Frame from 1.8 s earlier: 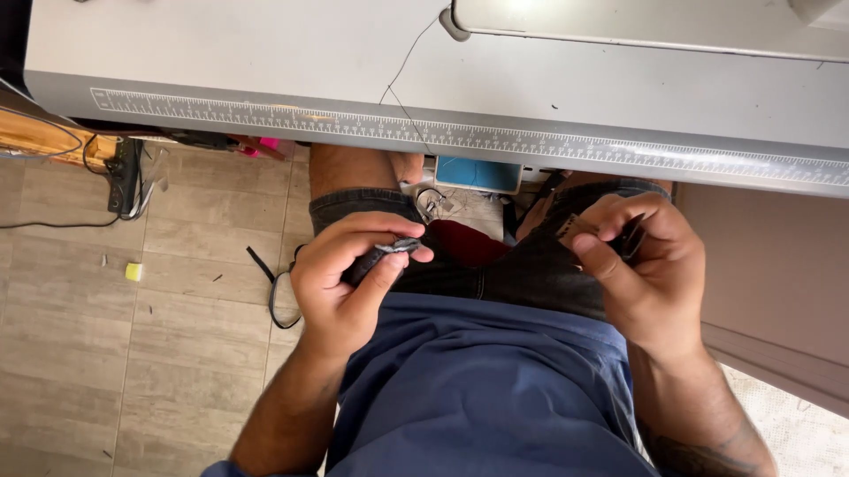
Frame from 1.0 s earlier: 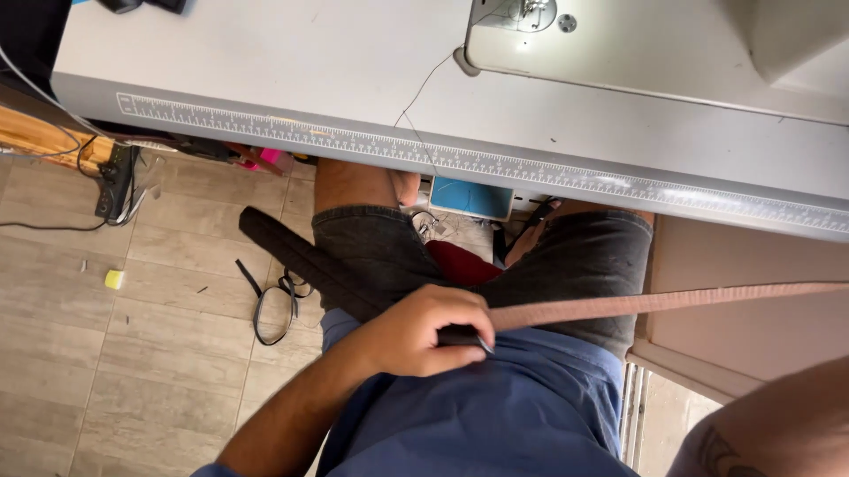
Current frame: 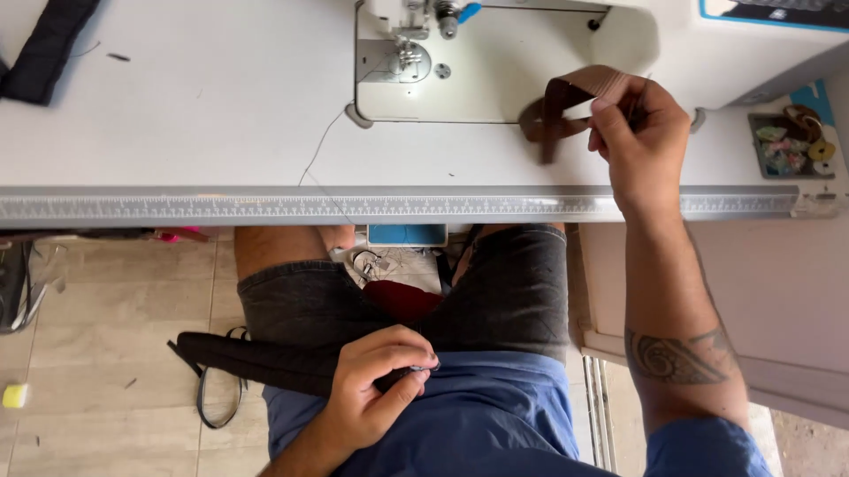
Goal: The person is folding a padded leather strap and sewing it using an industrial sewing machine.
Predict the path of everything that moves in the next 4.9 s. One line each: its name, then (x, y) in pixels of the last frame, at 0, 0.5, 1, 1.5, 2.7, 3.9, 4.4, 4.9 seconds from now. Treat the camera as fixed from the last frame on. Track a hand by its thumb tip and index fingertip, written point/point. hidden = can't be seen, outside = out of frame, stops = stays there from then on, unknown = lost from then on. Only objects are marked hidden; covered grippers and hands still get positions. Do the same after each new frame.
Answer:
black padded strap: (295, 367) (235, 393) (168, 441) (183, 404) (404, 162) (433, 250) (476, 250) (396, 290)
brown webbing strip: (568, 93) (430, 215) outside outside stops
black thread snips: (637, 114) (447, 218) outside (253, 175) (612, 122) stops
left hand: (426, 361)/(435, 363) (370, 361)/(378, 348) (302, 405)/(299, 395) (319, 393)/(315, 375) (300, 150)/(261, 22) (447, 239)/(415, 230) (417, 250)/(422, 240) (388, 296)/(381, 264)
right hand: (601, 106)/(601, 99) (443, 224)/(434, 195) outside (279, 190)/(264, 149) (394, 223)/(402, 225) (441, 265)/(466, 256) (556, 282)/(554, 260) (417, 288)/(417, 275)

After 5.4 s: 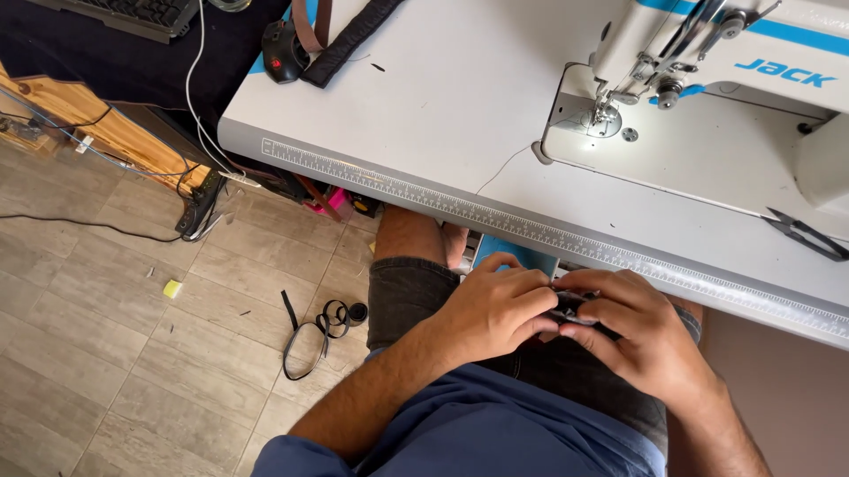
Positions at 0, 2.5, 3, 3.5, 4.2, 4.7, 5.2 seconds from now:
black padded strap: (568, 307) (617, 296) (491, 279) (570, 305) (572, 308) (577, 312) (579, 308)
left hand: (555, 317)/(540, 308) (386, 254)/(378, 239) (498, 281)/(487, 251) (553, 316)/(551, 303) (567, 318)/(574, 313) (580, 308)/(569, 310) (588, 299)/(570, 302)
right hand: (563, 329)/(573, 320) outside (555, 333)/(574, 300) (572, 319)/(603, 317) (584, 338)/(590, 319) (588, 339)/(588, 326) (598, 315)/(602, 317)

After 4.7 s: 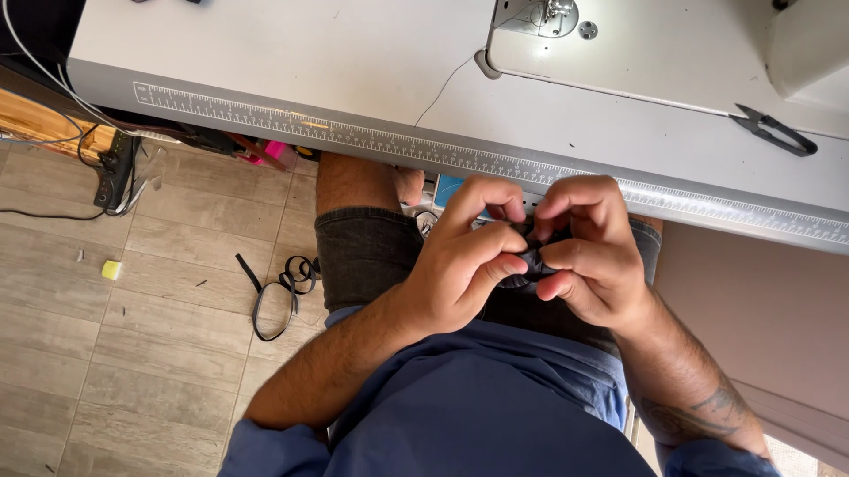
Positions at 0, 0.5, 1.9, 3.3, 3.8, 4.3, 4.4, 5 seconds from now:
black padded strap: (528, 258) (530, 252) (569, 186) (541, 197) (534, 234) (534, 222) (531, 221) (509, 241)
left hand: (529, 258)/(518, 258) (538, 243)/(519, 247) (573, 177)/(585, 152) (560, 180)/(558, 172) (569, 203)/(528, 210) (533, 209)/(537, 190) (531, 209)/(531, 204) (489, 223)/(495, 224)
right hand: (541, 289)/(543, 269) (552, 259)/(557, 256) (604, 176)/(612, 148) (573, 195)/(568, 178) (568, 221)/(550, 207) (556, 244)/(554, 217) (550, 243)/(545, 215) (516, 245)/(528, 223)

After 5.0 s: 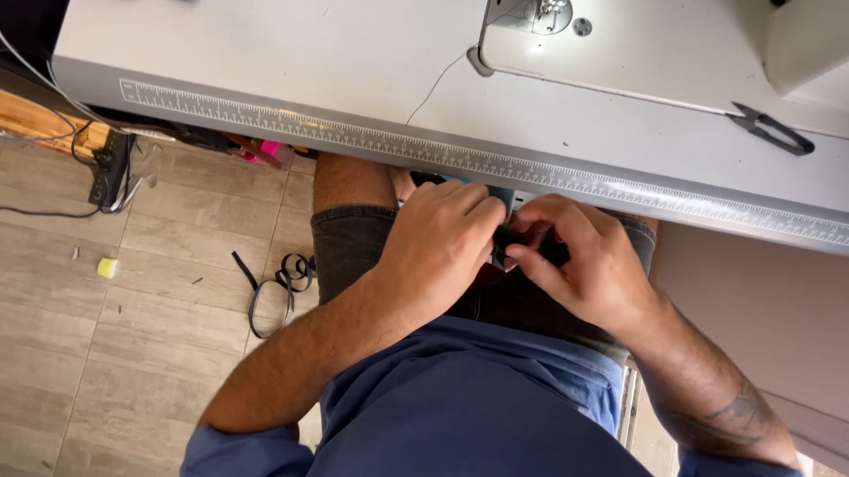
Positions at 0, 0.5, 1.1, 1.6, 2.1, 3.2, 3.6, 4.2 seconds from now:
black padded strap: (501, 244) (452, 203) (438, 225) (480, 256) (388, 290) (368, 311) (432, 289) (511, 264)
left hand: (482, 225)/(488, 226) (488, 250)/(484, 235) (443, 277)/(456, 248) (431, 295)/(456, 267) (279, 338)/(287, 327) (178, 391)/(262, 292) (391, 292)/(445, 265) (488, 287)/(498, 261)
right hand: (509, 248)/(521, 225) (505, 248)/(519, 248) (479, 280)/(471, 263) (467, 319)/(482, 291) (458, 317)/(458, 242) (513, 288)/(508, 291) (448, 293)/(469, 245) (523, 269)/(533, 255)

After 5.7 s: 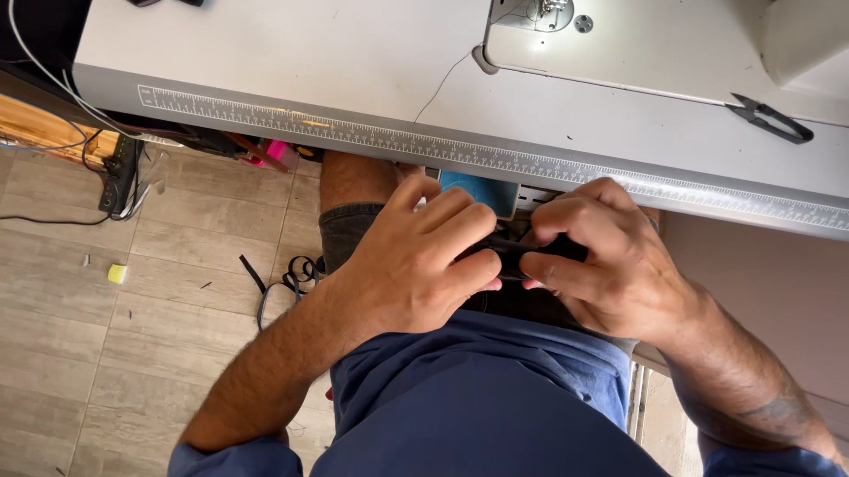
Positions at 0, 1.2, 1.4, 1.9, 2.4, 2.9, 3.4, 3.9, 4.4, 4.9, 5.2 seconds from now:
black padded strap: (511, 256) (519, 233) (521, 215) (509, 186) (519, 141) (540, 80) (538, 102) (536, 102) (532, 109) (532, 117) (544, 122)
left hand: (511, 258)/(467, 268) (522, 224)/(509, 228) (523, 199)/(518, 189) (518, 120)/(513, 119) (539, 45)/(536, 43) (549, 8)/outside (486, 61)/(475, 66) (467, 3)/(459, 8) outside unknown
right hand: (519, 269)/(528, 264) (542, 228)/(533, 226) (534, 213)/(556, 183) (519, 168)/(516, 172) (566, 78)/(552, 64) (550, 64)/(548, 60) (565, 74)/(563, 74) (568, 75)/(560, 71) (554, 80)/(554, 74) (562, 86)/(557, 78) (563, 93)/(562, 64)

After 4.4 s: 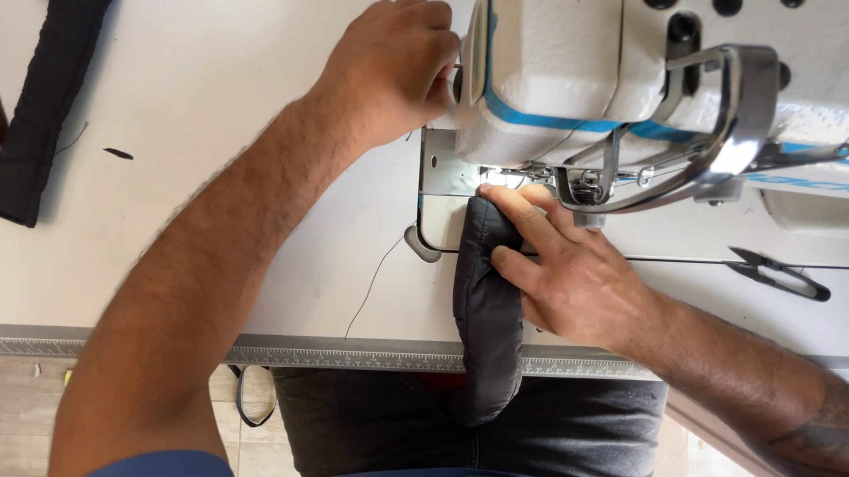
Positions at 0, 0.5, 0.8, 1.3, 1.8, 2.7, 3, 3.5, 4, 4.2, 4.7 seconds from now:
black padded strap: (487, 310) (488, 313) (503, 320) (498, 330) (390, 218) (271, 220) (288, 224) (299, 222) (287, 220) (288, 217) (272, 216)
right hand: (509, 267)/(508, 262) (520, 267)/(512, 263) (523, 277)/(517, 250) (560, 305)/(568, 279) (584, 259)/(596, 246) (541, 301)/(531, 287) (521, 296)/(522, 289) (543, 320)/(528, 306) (536, 316)/(520, 303) (547, 311)/(533, 303) (527, 311)/(517, 298)

